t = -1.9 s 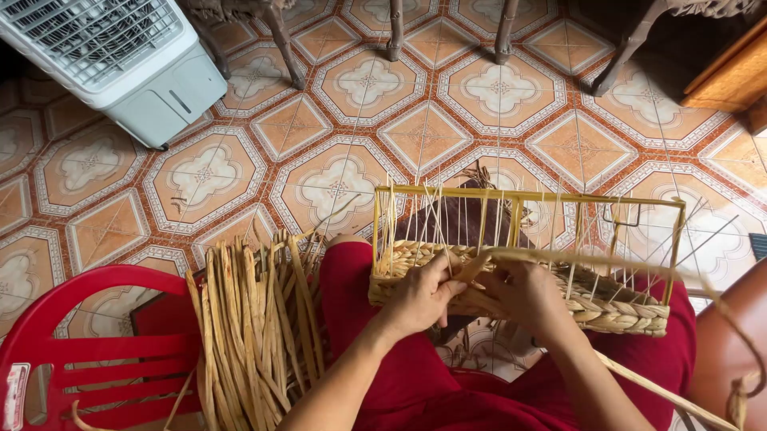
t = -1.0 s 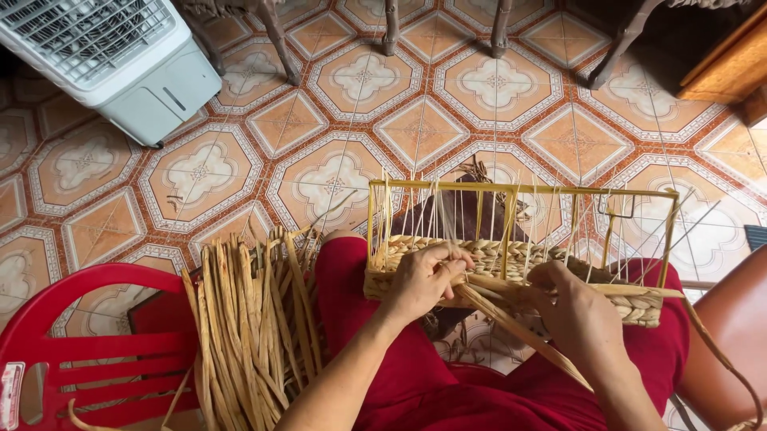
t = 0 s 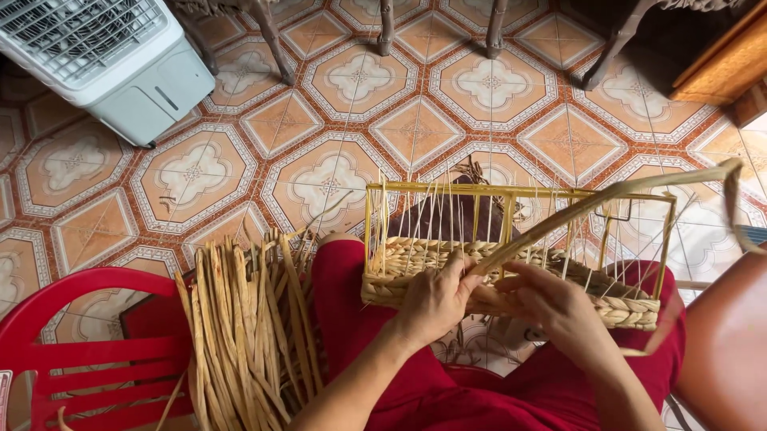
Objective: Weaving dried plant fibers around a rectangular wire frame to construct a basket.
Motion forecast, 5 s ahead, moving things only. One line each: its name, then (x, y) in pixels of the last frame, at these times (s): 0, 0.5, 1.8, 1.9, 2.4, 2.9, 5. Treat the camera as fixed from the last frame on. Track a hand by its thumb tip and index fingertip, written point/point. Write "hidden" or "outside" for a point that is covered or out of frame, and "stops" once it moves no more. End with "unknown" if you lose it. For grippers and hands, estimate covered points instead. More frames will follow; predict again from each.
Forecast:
wire-frame basket with woven base: (515, 257) (519, 255) (519, 254) (516, 254) (514, 253) (512, 253) (493, 260)
dried fiber weaving strands: (533, 233) (531, 191) (550, 298) (527, 274) (519, 269) (544, 221) (535, 314)
left hand: (476, 274)/(470, 268) (472, 261)/(473, 261) (495, 272)/(497, 275) (503, 296)/(502, 287) (495, 277)/(489, 278) (487, 288)/(481, 281) unknown
right hand: (521, 289)/(504, 270) (521, 286)/(504, 256) (555, 309)/(554, 297) (554, 270)/(558, 263) (521, 268)/(530, 263) (482, 275)/(480, 256) unknown

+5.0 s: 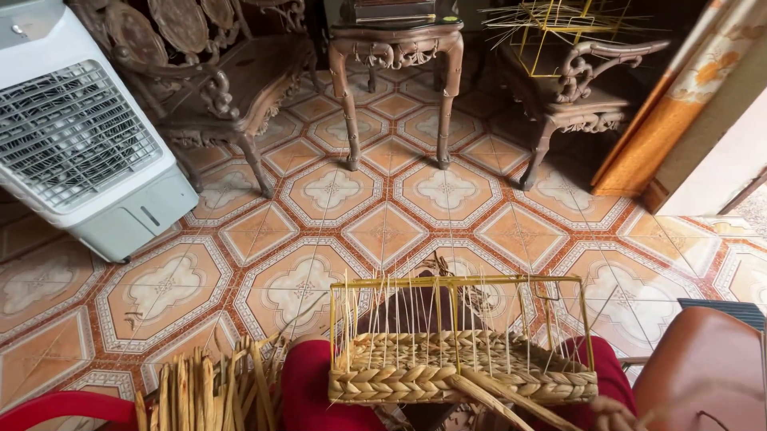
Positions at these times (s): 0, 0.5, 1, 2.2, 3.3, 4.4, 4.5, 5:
dried fiber weaving strands: (506, 397) (519, 412) (525, 333) (504, 326) (522, 384) (514, 340) (522, 359) (534, 372)

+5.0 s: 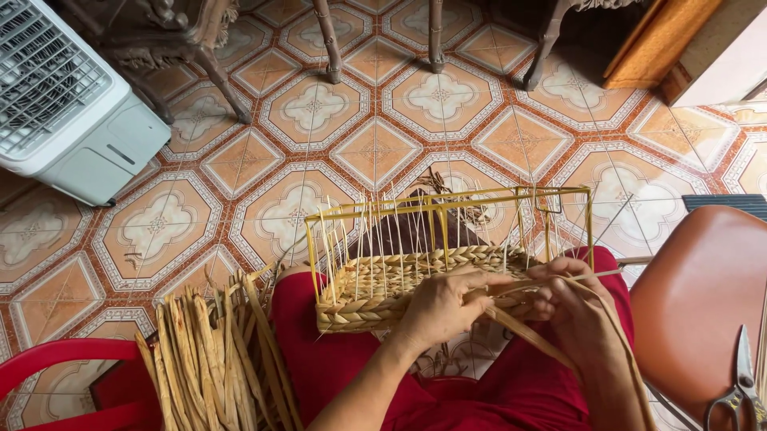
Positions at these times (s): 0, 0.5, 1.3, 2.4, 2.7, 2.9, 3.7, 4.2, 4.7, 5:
dried fiber weaving strands: (527, 285) (540, 274) (526, 293) (529, 297) (538, 302) (526, 317) (541, 283) (522, 238) (553, 272) (555, 294)
left hand: (489, 295)/(505, 278) (475, 285)/(482, 286) (480, 273)/(479, 277) (487, 284)/(491, 293) (462, 288)/(457, 282) (491, 289)/(487, 273) (483, 290)/(486, 283) (484, 281)/(484, 280) (503, 295)/(511, 284) (474, 265)/(483, 274)
right hand: (562, 278)/(555, 269) (576, 303)/(559, 283) (526, 312)/(514, 282) (548, 295)/(536, 294) (560, 315)/(539, 325) (547, 349)/(538, 337) (508, 290)/(509, 262) (577, 309)/(562, 244) (568, 292)/(558, 271) (592, 296)/(587, 292)

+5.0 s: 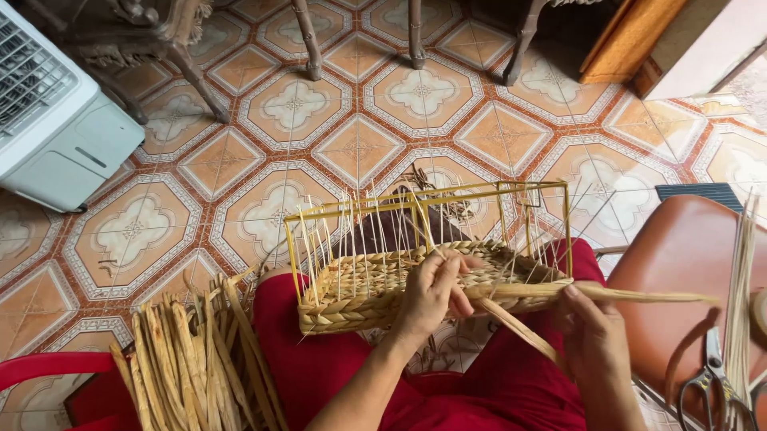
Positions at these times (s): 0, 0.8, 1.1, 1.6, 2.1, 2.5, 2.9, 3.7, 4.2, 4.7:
dried fiber weaving strands: (539, 291) (541, 295) (543, 258) (549, 308) (536, 247) (547, 288) (542, 287) (520, 277) (541, 240) (567, 272)
left hand: (459, 266)/(468, 274) (494, 290)/(500, 283) (490, 279)/(483, 269) (480, 273)/(483, 275) (495, 276)/(493, 275) (493, 278)/(500, 274) (513, 282)/(496, 260) (503, 279)/(506, 281) (503, 288)/(496, 259) (502, 280)/(504, 281)
right hand: (575, 292)/(571, 288) (572, 298)/(568, 281) (529, 293)/(517, 272) (550, 301)/(524, 296) (541, 281)/(524, 273) (575, 282)/(582, 285) (566, 325)/(545, 325) (530, 278)/(530, 270) (535, 276)/(531, 262) (595, 280)/(569, 278)

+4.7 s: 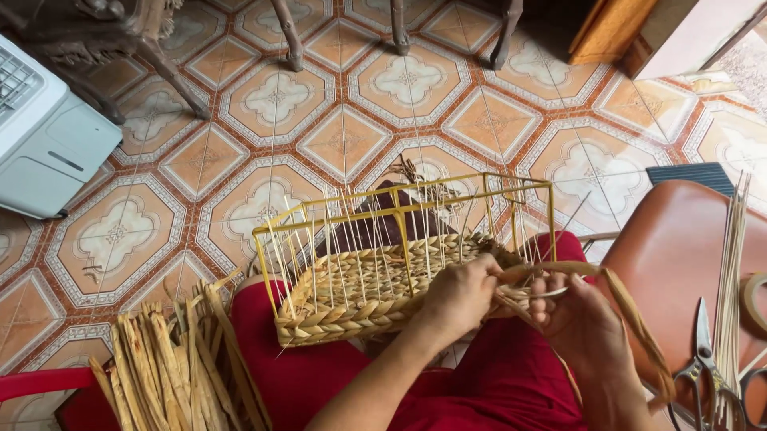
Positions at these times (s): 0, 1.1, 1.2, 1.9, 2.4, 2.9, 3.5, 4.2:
dried fiber weaving strands: (557, 268) (546, 289) (546, 295) (555, 262) (560, 270) (568, 284) (561, 285) (567, 239)
left hand: (492, 278)/(493, 279) (500, 289)/(501, 258) (517, 298)/(516, 269) (503, 275)/(501, 277) (517, 273)/(516, 277) (515, 263)/(507, 271) (519, 268)/(520, 263) (513, 271)/(513, 268)
right hand: (585, 276)/(559, 275) (540, 340)/(546, 326) (567, 320)/(566, 309) (544, 292)/(523, 268) (603, 252)/(581, 260) (629, 272)/(599, 278) (603, 296)/(591, 281) (569, 252)/(559, 251)

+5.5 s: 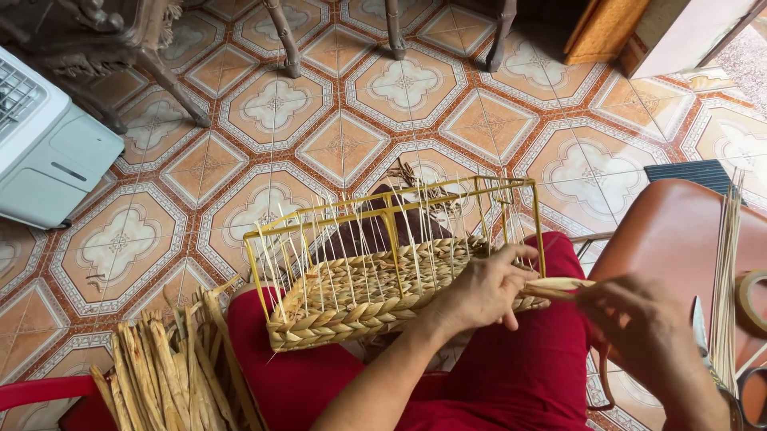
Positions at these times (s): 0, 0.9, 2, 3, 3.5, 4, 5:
wire-frame basket with woven base: (395, 266) (392, 266) (394, 267) (446, 266) (446, 266) (446, 266) (395, 270)
dried fiber weaving strands: (561, 287) (543, 227) (546, 279) hidden hidden (578, 287) (554, 291)
left hand: (523, 279)/(530, 254) (529, 267)/(520, 251) (525, 251)/(528, 262) (177, 376)/(166, 376) (169, 370)/(173, 367) (216, 340)/(224, 346) (520, 297)/(522, 292)
right hand: (577, 313)/(578, 301) (546, 254)/(539, 238) (579, 258)/(576, 241) unknown

